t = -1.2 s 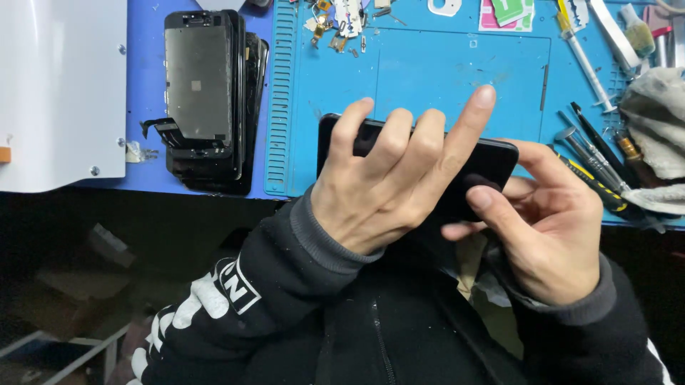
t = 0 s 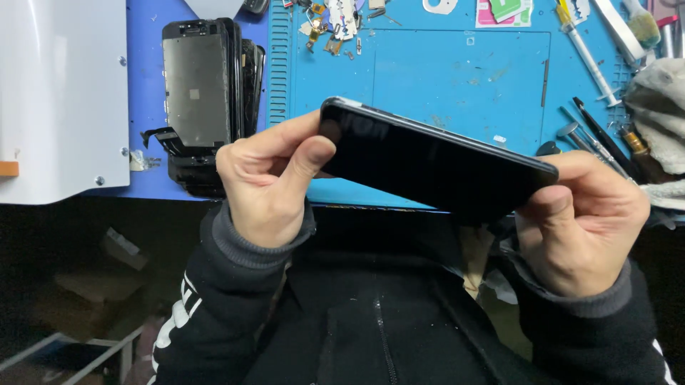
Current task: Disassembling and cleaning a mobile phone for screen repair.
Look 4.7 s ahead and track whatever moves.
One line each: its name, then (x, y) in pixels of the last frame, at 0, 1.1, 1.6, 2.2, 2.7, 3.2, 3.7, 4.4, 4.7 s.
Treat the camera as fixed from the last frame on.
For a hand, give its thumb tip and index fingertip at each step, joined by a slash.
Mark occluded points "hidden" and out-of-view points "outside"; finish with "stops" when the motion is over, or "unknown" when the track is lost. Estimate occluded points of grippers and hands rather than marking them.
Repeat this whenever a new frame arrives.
black smartphone with masking tape on its back: (437, 160) (408, 179) (411, 197) (430, 202) (409, 163) (400, 164) (390, 147) (368, 113) (375, 114)
left hand: (327, 146)/(329, 113) (376, 111)/(400, 118) (384, 130)/(404, 124) (387, 142)/(409, 108) (399, 138)/(454, 105) (379, 130)/(443, 110) (338, 97)/(424, 72) (356, 94)/(404, 103) (364, 96)/(412, 94)
right hand: (533, 188)/(539, 191) (454, 170)/(380, 177) (460, 179)/(380, 193) (454, 223)/(402, 163) (407, 222)/(452, 116) (440, 205)/(458, 144) (440, 211)/(434, 148) (443, 182)/(454, 152) (408, 197)/(411, 182)

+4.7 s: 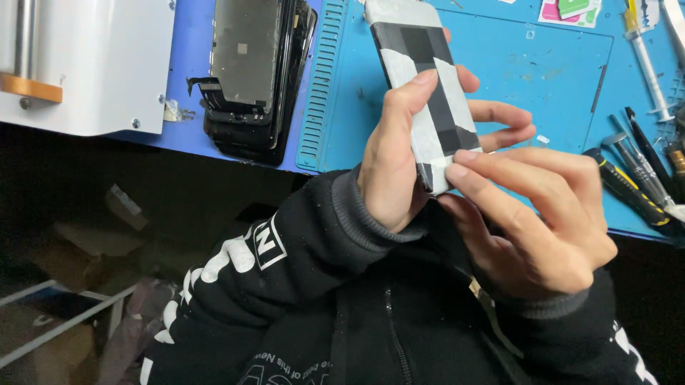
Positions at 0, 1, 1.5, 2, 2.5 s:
black smartphone with masking tape on its back: (425, 94) (433, 158) (427, 148) (445, 138) (436, 150)
left hand: (416, 74)/(463, 78) (358, 46)/(474, 75) (378, 105)/(456, 63) (437, 241)/(455, 61) (427, 261)/(448, 52)
right hand: (446, 185)/(458, 168) (476, 207)/(466, 160) (475, 182)/(487, 141) (468, 141)/(484, 133) (471, 137)/(484, 129)

